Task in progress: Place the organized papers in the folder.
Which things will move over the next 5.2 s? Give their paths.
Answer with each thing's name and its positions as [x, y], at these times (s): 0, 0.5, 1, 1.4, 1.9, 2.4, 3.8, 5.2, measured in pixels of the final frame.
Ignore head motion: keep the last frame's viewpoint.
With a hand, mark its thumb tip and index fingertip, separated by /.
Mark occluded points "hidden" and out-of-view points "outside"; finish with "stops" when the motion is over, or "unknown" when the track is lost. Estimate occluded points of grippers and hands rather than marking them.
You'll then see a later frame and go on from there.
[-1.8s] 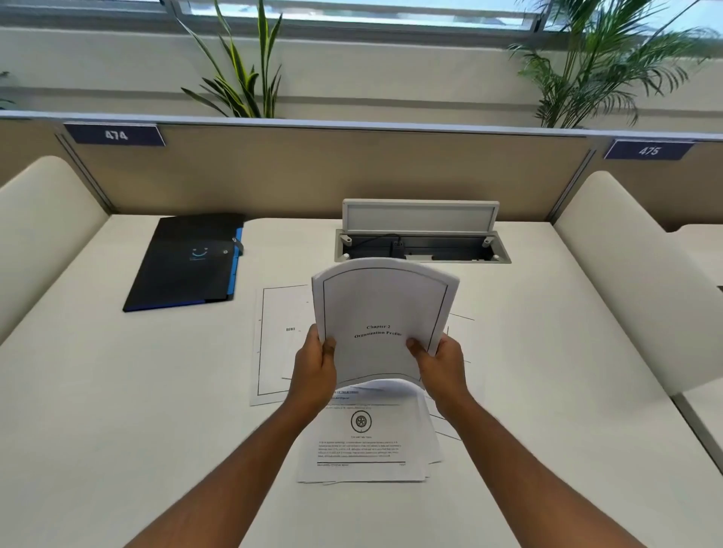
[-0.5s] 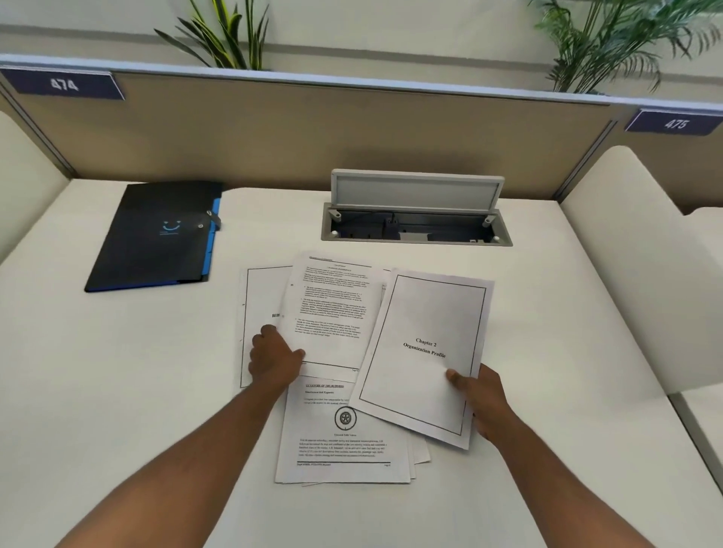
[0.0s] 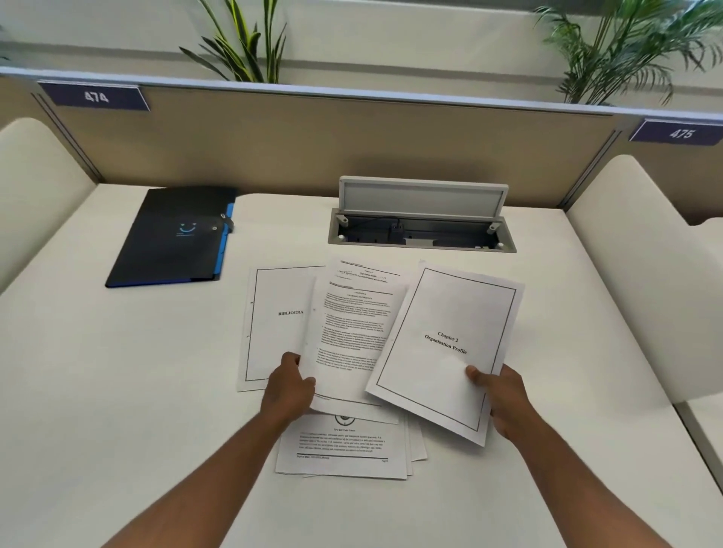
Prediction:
stack of printed papers: [445, 346] [433, 360] [434, 361] [435, 364] [435, 363] [429, 364] [366, 310] [356, 321]
loose text pages: [348, 362] [348, 366] [350, 365] [353, 367] [352, 366] [341, 366] [342, 202] hidden
left hand: [310, 380]/[299, 364] [332, 387]/[289, 372] [333, 388]/[301, 377] [333, 387]/[310, 367] [335, 376]/[310, 358] [319, 357]/[307, 362] [303, 324]/[299, 309] [310, 300]/[308, 290]
right hand: [465, 372]/[468, 358] [456, 382]/[458, 371] [458, 381]/[459, 370] [459, 384]/[460, 374] [459, 384]/[461, 374] [454, 386]/[455, 373] [391, 332]/[399, 316] [380, 316]/[399, 295]

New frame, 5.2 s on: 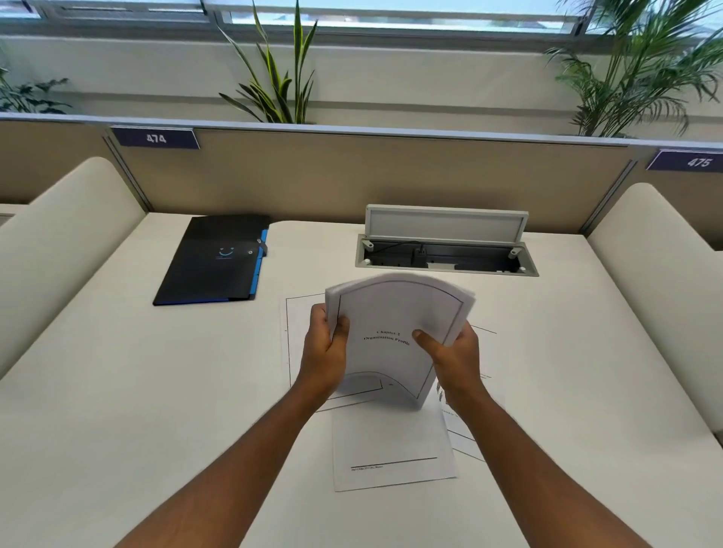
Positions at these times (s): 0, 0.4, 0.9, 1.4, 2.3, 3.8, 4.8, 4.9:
stack of printed papers: [389, 337] [392, 334] [394, 332] [397, 333] [385, 320] [380, 340] stops
left hand: [346, 316]/[345, 307] [352, 321]/[346, 308] [353, 321]/[347, 302] [352, 332]/[337, 315] [311, 313]/[307, 301] [356, 360]/[341, 332] [347, 360]/[349, 336] [341, 358]/[343, 335]
right hand: [411, 333]/[429, 313] [410, 336]/[427, 315] [413, 333]/[427, 320] [418, 331]/[429, 323] [442, 322]/[446, 307] [424, 343]/[434, 291] [415, 335]/[407, 282] [428, 328]/[430, 272]

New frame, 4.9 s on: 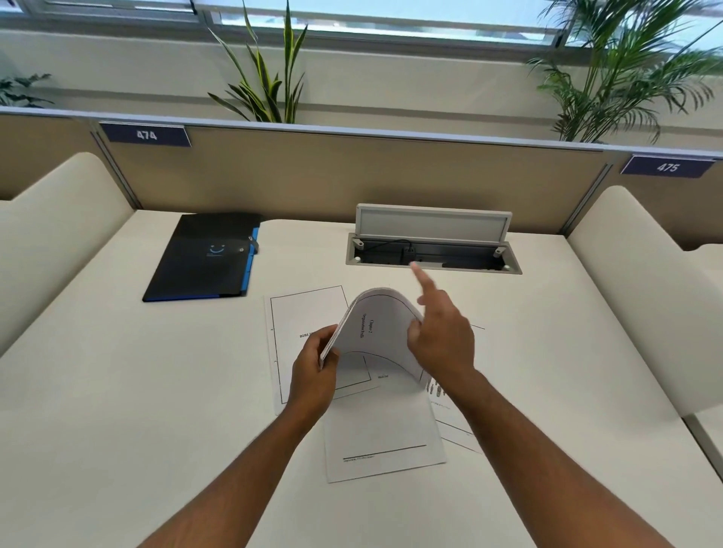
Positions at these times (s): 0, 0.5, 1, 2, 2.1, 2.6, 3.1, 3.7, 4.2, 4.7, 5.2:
stack of printed papers: [372, 327] [371, 325] [379, 336] [394, 318] [393, 325] [382, 330] [379, 329] [359, 354] [294, 386] [302, 387] [286, 383]
bibliography title sheets: [303, 328] [303, 328] [303, 328] [303, 328] [303, 328] [303, 328] [303, 328] [303, 328] [303, 328] [281, 321] [290, 317]
left hand: [334, 349]/[336, 327] [328, 342]/[324, 329] [335, 357]/[332, 343] [323, 347]/[312, 334] [322, 342]/[305, 326] [333, 316]/[339, 305] [336, 333]/[335, 317] [314, 350]/[309, 336] [251, 388]/[253, 373] [258, 383]/[256, 369] [244, 382]/[248, 367]
right hand: [418, 319]/[420, 266] [419, 341]/[420, 352] [419, 360]/[423, 358] [419, 331]/[429, 317] [420, 333]/[427, 318] [405, 328]/[417, 315] [400, 340]/[411, 331] [399, 339]/[403, 342] [387, 390]/[430, 372] [363, 370]/[384, 368] [398, 378]/[398, 372]

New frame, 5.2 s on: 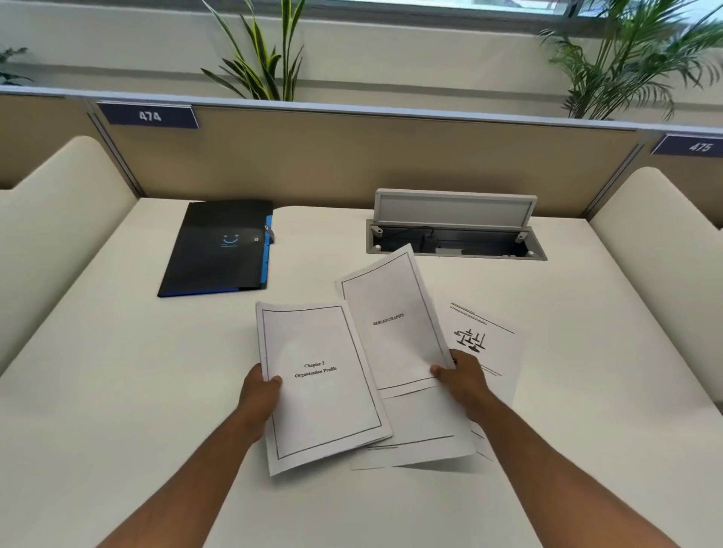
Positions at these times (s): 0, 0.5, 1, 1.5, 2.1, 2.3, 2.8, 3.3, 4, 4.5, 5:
stack of printed papers: [317, 379] [308, 370] [370, 386] [370, 384] [344, 371] [349, 369] [383, 379] [395, 381] [406, 360] [424, 327] [432, 329]
bibliography title sheets: [392, 333] [482, 298] [457, 357] [435, 370] [372, 353] [383, 351] [451, 378] [474, 382] [521, 375] [634, 363] hidden
sheet with diagrams: [483, 359] [483, 359] [483, 359] [483, 359] [466, 364] [445, 372] [449, 362] [443, 345] hidden hidden hidden
left hand: [274, 380]/[276, 364] [267, 371]/[266, 358] [326, 370]/[329, 358] [339, 378]/[324, 371] [302, 372]/[294, 356] [309, 371]/[305, 355] [344, 382]/[333, 369] [355, 384]/[346, 364] [363, 364]/[355, 359] [390, 324]/[368, 303] [395, 328]/[370, 310]
right hand: [433, 371]/[432, 365] [474, 341]/[475, 330] [433, 385]/[436, 356] [413, 377]/[428, 359] [461, 387]/[481, 360] [441, 396]/[458, 362] [440, 375]/[466, 375] [429, 387]/[436, 381] [451, 383]/[451, 361] [452, 353]/[460, 327] [454, 345]/[479, 308]

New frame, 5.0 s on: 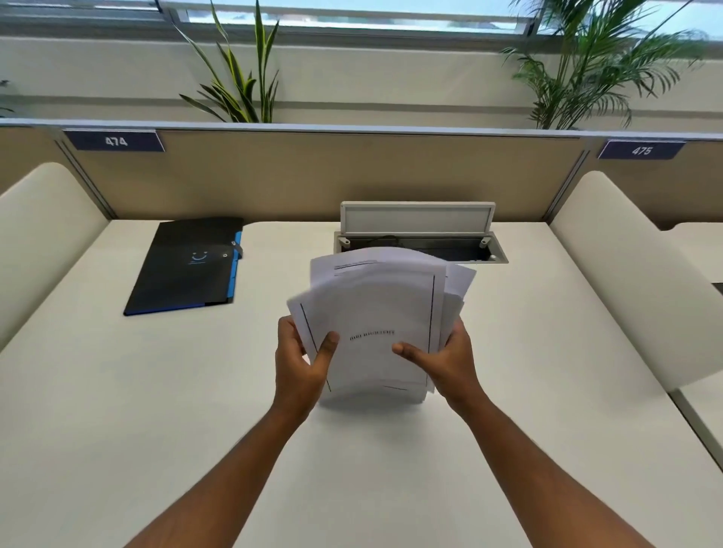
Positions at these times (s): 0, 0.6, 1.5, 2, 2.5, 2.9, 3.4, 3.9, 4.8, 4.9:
stack of printed papers: [374, 331] [374, 336] [382, 325] [377, 325] [378, 335] [384, 332] [387, 310] [357, 335] [364, 336] [364, 336]
left hand: [336, 332]/[312, 315] [334, 322]/[327, 316] [338, 323]/[335, 320] [334, 317]/[330, 303] [341, 336]/[333, 320] [343, 337]/[329, 324] [323, 337]/[322, 325] [288, 334]/[283, 321] [309, 350]/[296, 337] [309, 350]/[296, 336]
right hand: [397, 346]/[424, 310] [402, 335]/[415, 317] [401, 323]/[413, 310] [405, 323]/[415, 313] [400, 338]/[408, 335] [404, 340]/[410, 340] [392, 337]/[397, 325] [406, 338]/[408, 326] [428, 338]/[414, 301] [429, 339]/[414, 301]

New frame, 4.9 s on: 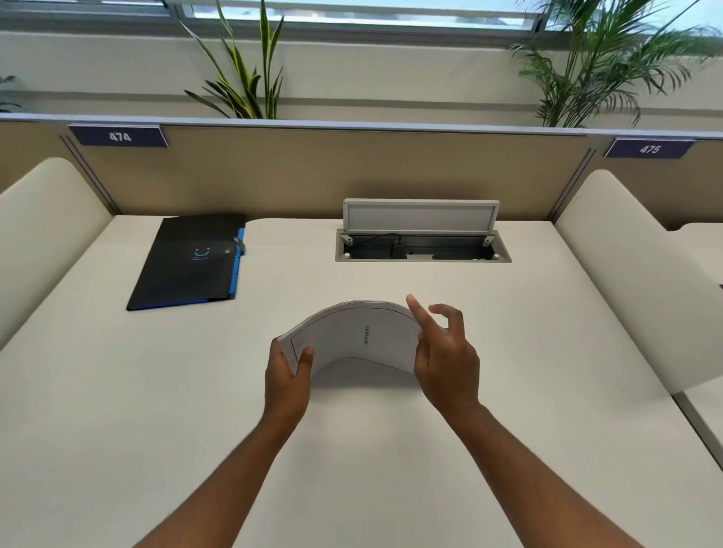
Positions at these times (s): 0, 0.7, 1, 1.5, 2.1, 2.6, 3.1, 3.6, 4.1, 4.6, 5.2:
stack of printed papers: [364, 334] [364, 334] [366, 332] [371, 331] [375, 336] [376, 337] [386, 324] [380, 320] [380, 326] [381, 328] [364, 335]
left hand: [309, 347]/[296, 334] [306, 349]/[291, 337] [310, 348]/[300, 335] [319, 356]/[318, 355] [317, 363]/[312, 351] [313, 350]/[309, 338] [314, 359]/[289, 349] [326, 309]/[332, 300] [327, 320]/[334, 313] [328, 342]/[333, 334] [312, 328]/[326, 321]
right hand: [430, 338]/[414, 300] [425, 336]/[429, 296] [405, 355]/[410, 343] [410, 356]/[414, 365] [415, 364]/[419, 369] [427, 350]/[464, 340] [423, 326]/[430, 316] [419, 312]/[424, 306] [409, 323]/[418, 316] [406, 338]/[413, 334] [419, 305]/[443, 269]

